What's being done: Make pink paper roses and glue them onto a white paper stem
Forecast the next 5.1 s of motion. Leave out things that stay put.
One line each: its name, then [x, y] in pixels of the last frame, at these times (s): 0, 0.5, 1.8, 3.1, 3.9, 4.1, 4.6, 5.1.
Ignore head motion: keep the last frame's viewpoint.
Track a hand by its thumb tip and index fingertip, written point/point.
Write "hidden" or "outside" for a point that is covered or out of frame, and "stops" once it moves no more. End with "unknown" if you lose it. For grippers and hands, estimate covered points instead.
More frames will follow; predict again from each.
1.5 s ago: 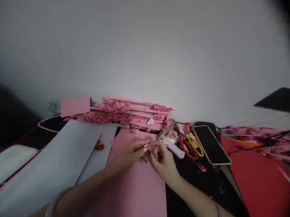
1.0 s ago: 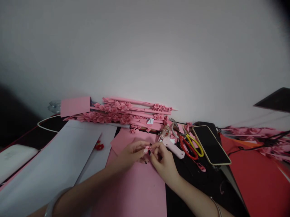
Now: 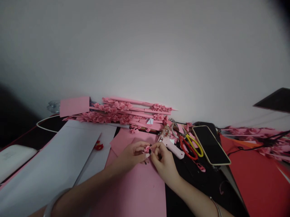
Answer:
left hand: [152, 154]/[151, 148] [151, 153]/[151, 148] [151, 152]/[151, 149] [152, 153]/[151, 151] [151, 153]/[151, 152] [151, 154]/[150, 153] [150, 152]/[148, 149] [150, 156]/[148, 155]

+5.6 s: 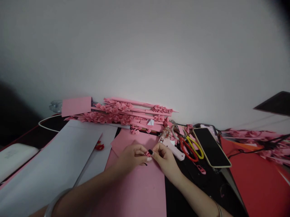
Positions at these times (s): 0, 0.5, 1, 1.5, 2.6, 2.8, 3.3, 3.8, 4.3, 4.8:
left hand: [151, 158]/[149, 157] [151, 160]/[149, 159] [152, 161]/[149, 160] [152, 160]/[149, 158] [150, 154]/[149, 157] [150, 156]/[149, 160] [151, 159]/[150, 163] stops
right hand: [150, 150]/[154, 155] [149, 151]/[155, 156] [149, 154]/[156, 157] [150, 150]/[155, 154] [155, 146]/[157, 150] [151, 151]/[154, 152] [150, 151]/[156, 155] [150, 153]/[157, 155] [150, 156]/[157, 156] [152, 149]/[158, 155]

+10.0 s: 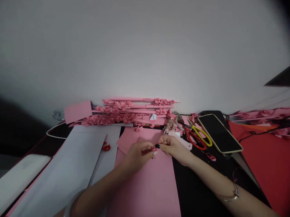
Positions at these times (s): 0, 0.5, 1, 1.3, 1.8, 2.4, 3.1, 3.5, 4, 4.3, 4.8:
left hand: [155, 153]/[155, 156] [155, 154]/[156, 157] [156, 153]/[156, 157] [157, 152]/[158, 153] [155, 147]/[158, 144] [155, 153]/[154, 155] [157, 155]/[155, 159] stops
right hand: [155, 146]/[160, 147] [156, 147]/[161, 151] [157, 149]/[162, 151] [158, 141]/[164, 148] [161, 137]/[164, 145] [154, 148]/[159, 148] stops

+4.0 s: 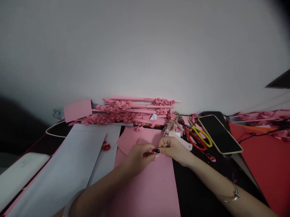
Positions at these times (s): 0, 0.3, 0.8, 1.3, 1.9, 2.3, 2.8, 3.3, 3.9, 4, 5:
pink paper rose: [156, 153] [157, 152] [156, 152] [156, 153] [157, 151] [153, 143] [152, 141] [149, 139] [148, 137] [149, 136] [136, 129]
left hand: [156, 155]/[156, 159] [157, 154]/[155, 159] [157, 154]/[155, 159] [158, 156]/[157, 160] [159, 156]/[160, 155] [156, 144]/[156, 147] [150, 137]/[151, 141] [146, 134]/[149, 139] [147, 136]/[148, 135] [148, 137]/[148, 135] [135, 125]/[135, 127]
right hand: [154, 151]/[162, 151] [155, 148]/[162, 150] [154, 149]/[161, 149] [155, 148]/[162, 149] [155, 144]/[162, 147] [161, 136]/[165, 146] [160, 136]/[164, 146] [160, 137]/[163, 146] [159, 137]/[162, 146] stops

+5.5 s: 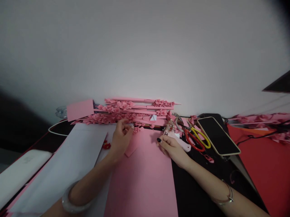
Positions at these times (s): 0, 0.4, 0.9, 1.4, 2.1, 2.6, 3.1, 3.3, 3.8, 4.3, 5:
small pink paper square: hidden hidden hidden hidden [129, 134] [131, 136] [130, 134] [129, 133] [128, 130] [128, 127] [128, 127]
left hand: [133, 127]/[130, 121] [133, 137]/[136, 134] [133, 134]/[136, 129] [133, 128]/[134, 122] [131, 133]/[126, 132] [129, 130]/[129, 125] [126, 126]/[129, 125] [124, 126]/[127, 120] [134, 131]/[135, 128] [143, 134]/[141, 127] [143, 138]/[142, 134]

